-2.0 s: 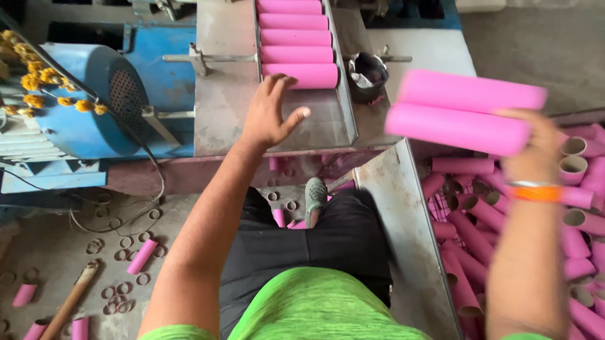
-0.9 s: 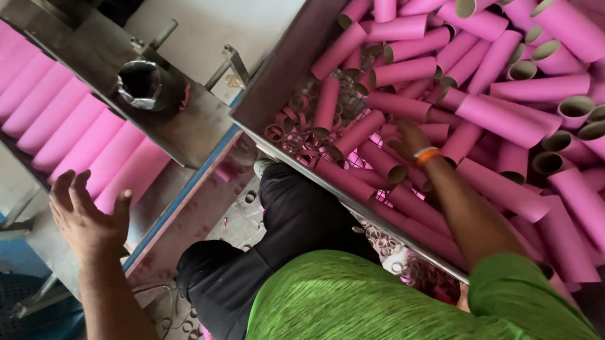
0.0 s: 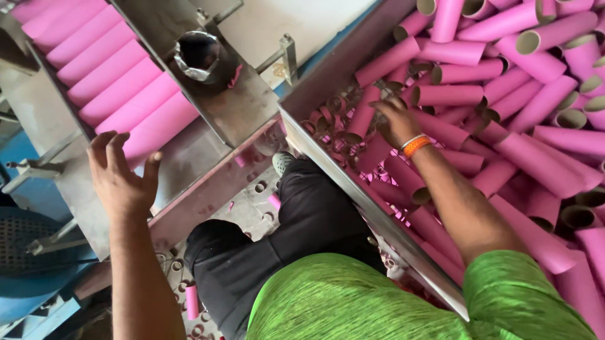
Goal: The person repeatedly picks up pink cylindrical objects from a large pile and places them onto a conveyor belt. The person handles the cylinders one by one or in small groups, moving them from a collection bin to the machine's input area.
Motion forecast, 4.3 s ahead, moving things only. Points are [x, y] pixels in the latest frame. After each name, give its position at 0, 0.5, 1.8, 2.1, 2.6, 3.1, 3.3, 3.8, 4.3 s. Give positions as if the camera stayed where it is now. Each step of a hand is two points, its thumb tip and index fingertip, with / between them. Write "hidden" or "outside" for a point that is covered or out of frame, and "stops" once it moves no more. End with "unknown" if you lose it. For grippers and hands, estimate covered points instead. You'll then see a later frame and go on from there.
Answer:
pair of pink cardboard tubes: hidden hidden [179, 138] [182, 142] [138, 111] stops
pair of pink cardboard tubes: hidden hidden hidden hidden [428, 178] [414, 84] [315, 78] [159, 163] [175, 147]
left hand: [160, 153]/[125, 139] [155, 156]/[116, 143] [188, 172]/[156, 145] [188, 170]/[156, 149] [178, 167]/[142, 149] [169, 164]/[127, 144] [161, 171]/[119, 147] [181, 187]/[151, 158] [178, 178]/[143, 140]
right hand: [382, 125]/[377, 108] [361, 119]/[358, 111] [250, 89]/[252, 78] [444, 123]/[449, 116] [431, 189]/[440, 182] [463, 93]/[449, 83] [368, 61]/[367, 40] [218, 111]/[205, 107] [436, 129]/[439, 118]

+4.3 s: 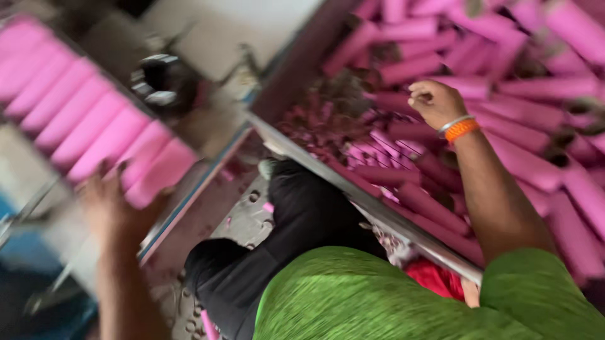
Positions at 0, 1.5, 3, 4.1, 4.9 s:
pair of pink cardboard tubes: [153, 165] [64, 97] stops
pair of pink cardboard tubes: hidden [436, 124] [139, 167] [107, 132] [107, 132]
pair of pink cardboard tubes: hidden hidden hidden [497, 136] [193, 139]
left hand: [167, 196]/[124, 165] [136, 190]/[95, 179] [156, 197]/[119, 188] [166, 185]/[135, 178] [151, 241]/[112, 234]
right hand: [410, 102]/[411, 91] [463, 101]/[467, 86] [431, 132]/[432, 120] [529, 153]/[532, 150] [201, 116]/[181, 95]

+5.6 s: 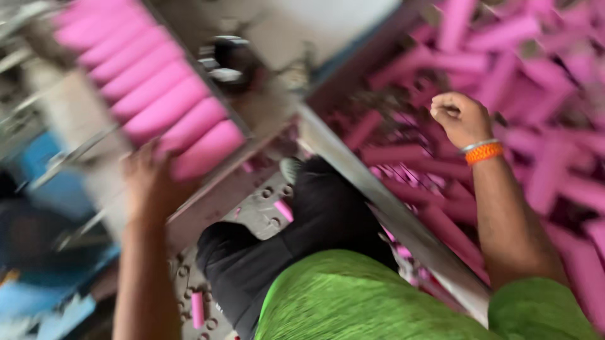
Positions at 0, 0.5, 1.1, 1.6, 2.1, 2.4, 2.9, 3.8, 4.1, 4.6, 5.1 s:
pair of pink cardboard tubes: [199, 140] [156, 118] stops
pair of pink cardboard tubes: hidden hidden [360, 141] [345, 57] [242, 110] [191, 139] [199, 132] [157, 116] stops
pair of pink cardboard tubes: hidden hidden hidden hidden hidden hidden hidden hidden hidden [432, 95] [247, 107]
left hand: [200, 181]/[173, 150] [175, 157]/[139, 140] [178, 155]/[142, 142] [160, 162]/[129, 154] [163, 194]/[146, 180] [192, 187]/[162, 156] [202, 170]/[180, 137] [172, 165]/[142, 154] [172, 164]/[140, 151] [163, 164]/[132, 155] [163, 172]/[143, 163]
right hand: [431, 112]/[432, 103] [407, 154]/[419, 133] [375, 117]/[370, 105] [382, 30]/[388, 4] [248, 77]/[237, 58] [194, 108]/[185, 95] [381, 96]/[385, 84] [408, 147]/[406, 143] [391, 167]/[391, 164] [457, 71]/[454, 65] [269, 75]/[264, 50]

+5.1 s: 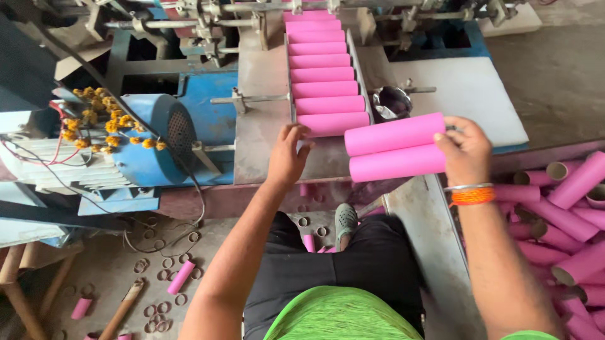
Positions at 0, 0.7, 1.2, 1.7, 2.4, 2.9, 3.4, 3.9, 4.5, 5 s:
pair of pink cardboard tubes: [395, 147] [341, 141] [317, 146] [318, 102] stops
pink cardboard tube: hidden hidden hidden hidden [475, 166] [334, 146] [325, 127] [321, 125] [327, 101] [327, 101]
pink cardboard tube: hidden hidden hidden hidden [472, 203] [360, 171] [407, 67] [395, 71] [335, 146] [341, 104]
left hand: [311, 146]/[307, 131] [321, 166]/[318, 133] [308, 141]/[300, 118] [294, 143]/[288, 124] [313, 139]/[309, 127] [316, 157]/[315, 138] [321, 144]/[314, 115] [324, 142]/[309, 109] [322, 162]/[325, 132] [321, 150]/[315, 126]
right hand: [438, 139]/[447, 122] [468, 181]/[473, 177] outside outside [529, 193]/[535, 181] [387, 139]/[385, 130] [432, 31]/[420, 29] [422, 42]/[413, 33] [427, 170]/[434, 160] [459, 280]/[476, 268]

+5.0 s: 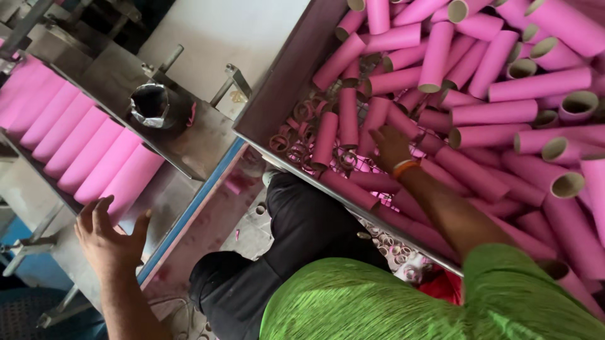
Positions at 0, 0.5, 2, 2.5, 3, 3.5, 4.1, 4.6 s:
pair of pink cardboard tubes: hidden [366, 117] [155, 171] [124, 185] [98, 162] stops
pair of pink cardboard tubes: hidden hidden hidden hidden [337, 152] [333, 117] [327, 51] [162, 158]
left hand: [147, 211]/[111, 206] [141, 209]/[108, 203] [167, 212]/[122, 195] [139, 216]/[91, 205] [137, 211]/[95, 200] [128, 210]/[82, 207] [117, 218]/[75, 218] [166, 214]/[117, 195]
right hand: [371, 153]/[373, 132] [369, 118]/[377, 102] [246, 97]/[232, 87] [349, 134]/[349, 122] [339, 113]/[335, 96] [325, 165]/[322, 163] [358, 24]/[359, 19] [154, 123]/[155, 122]

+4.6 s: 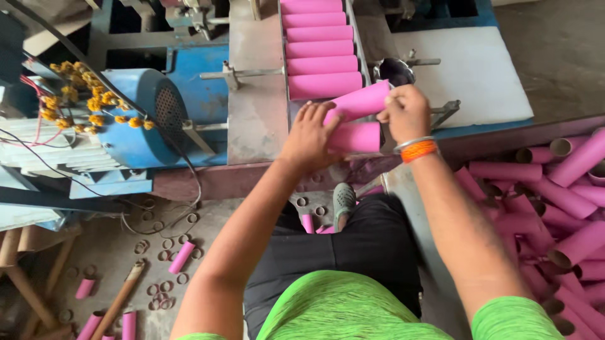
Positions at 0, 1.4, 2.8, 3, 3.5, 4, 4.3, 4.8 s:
pair of pink cardboard tubes: [356, 119] [322, 69] stops
pair of pink cardboard tubes: hidden [444, 229] [342, 112] [336, 115] [321, 109] [315, 96] stops
left hand: [344, 156]/[341, 116] [311, 122]/[298, 100] [334, 144]/[326, 109] [322, 143]/[318, 116] [326, 129]/[322, 98] [313, 120]/[304, 108] [317, 122]/[309, 106] [320, 125]/[311, 106]
right hand: [391, 100]/[393, 100] [466, 221]/[481, 207] [370, 98]/[376, 88] [382, 104]/[388, 104] [526, 255]/[530, 255] [496, 210]/[494, 199] [449, 185]/[448, 181] [456, 187]/[452, 175]

